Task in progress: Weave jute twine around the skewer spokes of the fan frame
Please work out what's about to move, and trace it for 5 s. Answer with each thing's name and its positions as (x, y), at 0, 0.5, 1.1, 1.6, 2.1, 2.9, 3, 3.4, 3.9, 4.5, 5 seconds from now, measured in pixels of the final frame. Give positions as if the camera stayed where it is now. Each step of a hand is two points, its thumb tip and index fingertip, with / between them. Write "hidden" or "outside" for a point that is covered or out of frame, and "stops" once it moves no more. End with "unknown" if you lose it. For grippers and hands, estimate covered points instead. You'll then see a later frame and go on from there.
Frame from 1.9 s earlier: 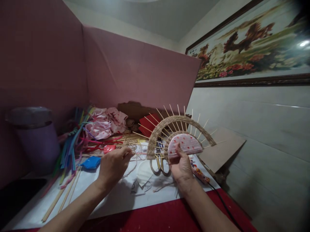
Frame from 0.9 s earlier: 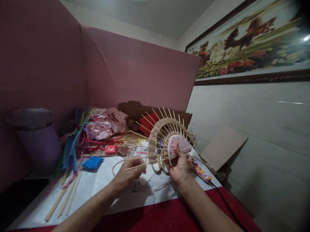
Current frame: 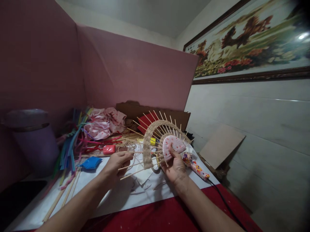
jute twine strand: (134, 157) (136, 154) (136, 155) (135, 159) (135, 157) (128, 158) (128, 157) (129, 157) (137, 156) (136, 154) (133, 153)
left hand: (135, 152)/(131, 160) (129, 150)/(130, 151) (135, 154)/(136, 154) (134, 154)/(131, 161) (140, 155)/(137, 161) (144, 164)/(146, 157) (145, 166)/(146, 158) (145, 164)/(144, 157) (140, 158)/(141, 154) (138, 153)/(138, 153) (132, 151)/(131, 150)

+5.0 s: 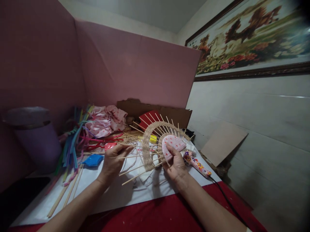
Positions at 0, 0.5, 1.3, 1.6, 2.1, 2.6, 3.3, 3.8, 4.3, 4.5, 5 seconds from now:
fan frame with skewer spokes and pink center: (164, 140) (162, 141) (158, 143) (156, 143) (156, 144) (155, 145) (153, 146) (149, 149) stops
jute twine strand: (135, 151) (129, 146) (127, 150) (128, 151) (125, 149) (120, 143) (118, 144) (120, 145) (120, 145) (117, 143) (115, 141)
left hand: (133, 149)/(133, 148) (126, 145)/(126, 145) (127, 145)/(126, 146) (130, 148)/(129, 148) (128, 146)/(127, 146) (117, 139)/(116, 140) (120, 141)/(119, 142) (125, 143)/(124, 145) (123, 143)/(122, 144) (118, 140)/(118, 142) (115, 139)/(115, 140)

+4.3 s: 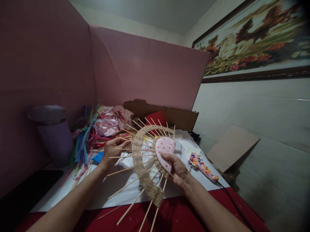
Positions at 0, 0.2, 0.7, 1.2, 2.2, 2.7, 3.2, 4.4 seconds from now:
fan frame with skewer spokes and pink center: (155, 149) (155, 149) (156, 150) (153, 153) (160, 143) (170, 135) (172, 136) (169, 137)
jute twine strand: (128, 143) (125, 141) (123, 140) (121, 137) (134, 154) (137, 153) (137, 161) hidden
left hand: (131, 141)/(129, 143) (126, 139)/(125, 140) (122, 138)/(123, 138) (119, 136)/(117, 137) (144, 158)/(145, 156) (141, 154)/(143, 150) (134, 142)/(138, 136) (139, 146)/(139, 148)
right hand: (161, 156)/(158, 153) (160, 156)/(158, 153) (160, 156)/(158, 153) (159, 158)/(155, 155) (165, 152)/(161, 150) (171, 148)/(172, 145) (171, 147)/(173, 145) (168, 149)/(170, 147)

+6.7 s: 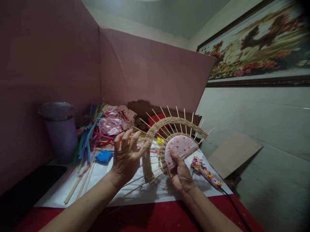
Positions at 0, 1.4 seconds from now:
left hand: (141, 147)/(150, 143) (135, 144)/(146, 136)

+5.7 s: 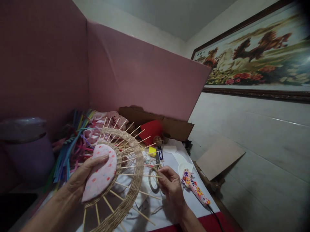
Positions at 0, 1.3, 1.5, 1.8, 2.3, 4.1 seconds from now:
fan frame with skewer spokes and pink center: (116, 169) (116, 170) (116, 170) (116, 169) (117, 168) (112, 151)
jute twine strand: (157, 170) (161, 171) (152, 174) (153, 175) (146, 182) (146, 180)
left hand: (108, 157)/(111, 152) (109, 159)/(111, 159) (108, 159)/(111, 158) (110, 159)/(111, 158) (110, 158)/(109, 156) (104, 153)/(103, 150)
right hand: (160, 173)/(159, 175) (164, 173)/(162, 173) (156, 180)/(154, 178) (156, 179)/(154, 180) (150, 187)/(147, 186) (150, 186)/(146, 184)

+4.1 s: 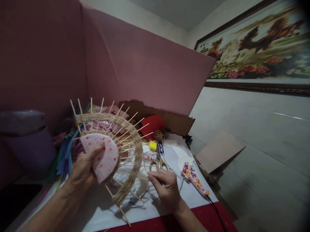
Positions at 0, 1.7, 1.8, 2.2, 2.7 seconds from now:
fan frame with skewer spokes and pink center: (113, 144) hidden (127, 129) (116, 124) (119, 116)
jute twine strand: (147, 172) (154, 163) (153, 162) (146, 168) (142, 162)
right hand: (151, 178)/(147, 176) (156, 169)/(153, 160) (155, 170)/(152, 161) (152, 179)/(148, 172) (153, 179)/(149, 170)

